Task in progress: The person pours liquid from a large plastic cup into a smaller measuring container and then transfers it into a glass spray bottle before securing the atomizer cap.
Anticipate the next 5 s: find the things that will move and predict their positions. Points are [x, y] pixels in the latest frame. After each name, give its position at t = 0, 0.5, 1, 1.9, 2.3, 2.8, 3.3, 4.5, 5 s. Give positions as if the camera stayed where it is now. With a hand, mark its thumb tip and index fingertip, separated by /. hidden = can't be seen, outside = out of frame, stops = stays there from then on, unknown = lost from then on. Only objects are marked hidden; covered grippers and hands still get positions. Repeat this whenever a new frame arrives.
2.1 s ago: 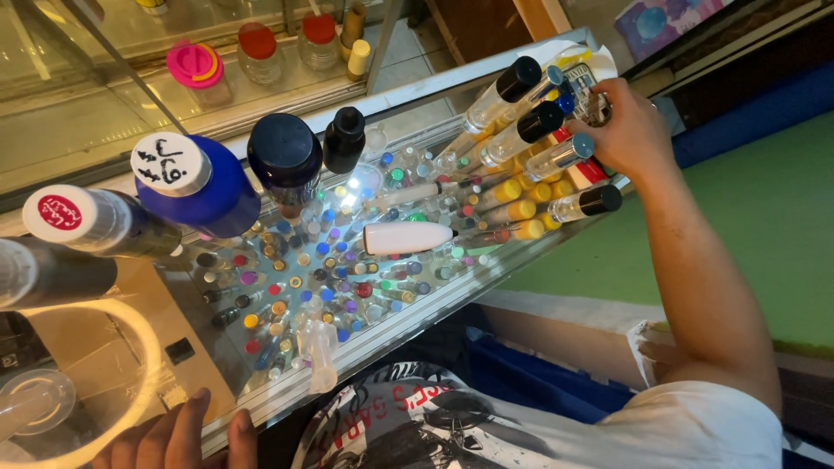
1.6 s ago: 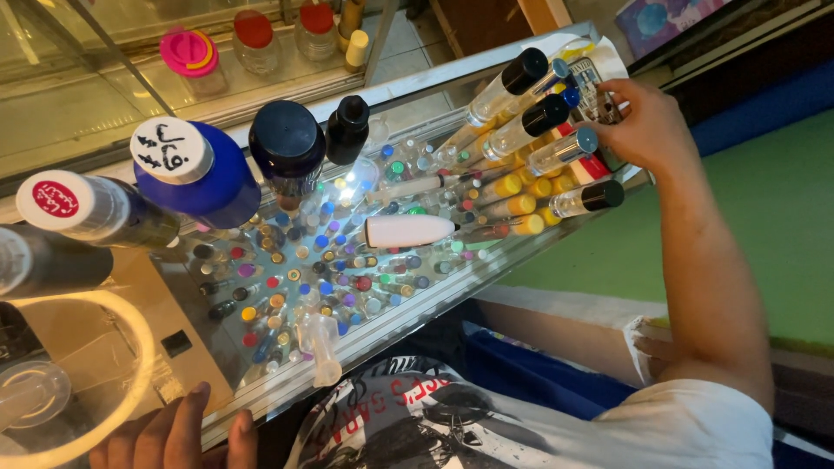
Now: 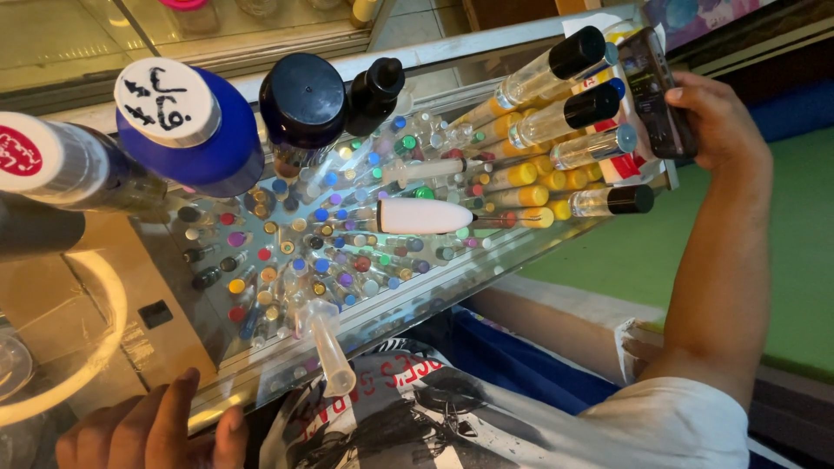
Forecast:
smartphone in a patterned case: [657, 95] [659, 91] [658, 92] [660, 92] [660, 93] [652, 108] [648, 99] [652, 138] [652, 138]
right hand: [671, 98]/[649, 91] [677, 91]/[648, 85] [678, 90]/[651, 86] [680, 87]/[658, 86] [678, 88]/[659, 86] [651, 106]/[646, 80] [628, 125]/[643, 89] unknown

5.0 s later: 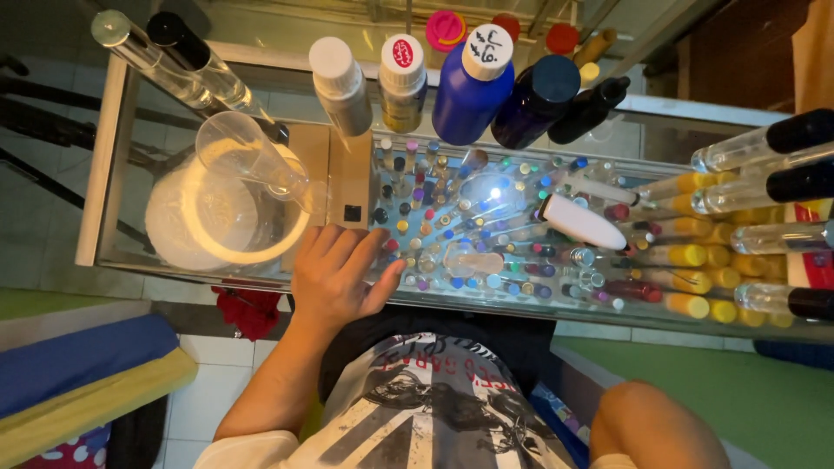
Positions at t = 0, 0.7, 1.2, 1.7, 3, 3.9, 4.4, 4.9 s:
silver aluminium bottle with white neck: [344, 99] [344, 99] [344, 99] [336, 98] [474, 182] [480, 173] [486, 176] [478, 184]
plain white screw cap: [331, 57] [331, 57] [331, 57] [322, 61] [487, 165] [490, 164] [496, 168] [478, 174]
left hand: [401, 259]/[385, 235] [398, 261]/[383, 234] [371, 129]/[273, 58] [362, 110]/[282, 38] [492, 213]/[503, 152] [504, 204]/[509, 168] [505, 205]/[506, 162] [507, 203]/[508, 160]

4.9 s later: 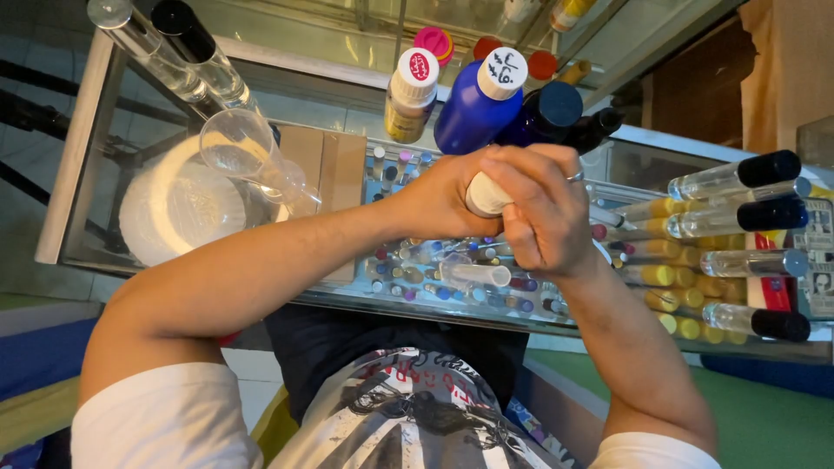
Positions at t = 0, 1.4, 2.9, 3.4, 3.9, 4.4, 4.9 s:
plain white screw cap: [491, 190] [515, 186] hidden hidden hidden hidden hidden
right hand: [504, 209]/[484, 160] [486, 211]/[559, 146] [570, 179]/[541, 196] [497, 208]/[499, 187] [489, 209]/[499, 193] [493, 197]/[504, 191] [491, 208]/[502, 192]

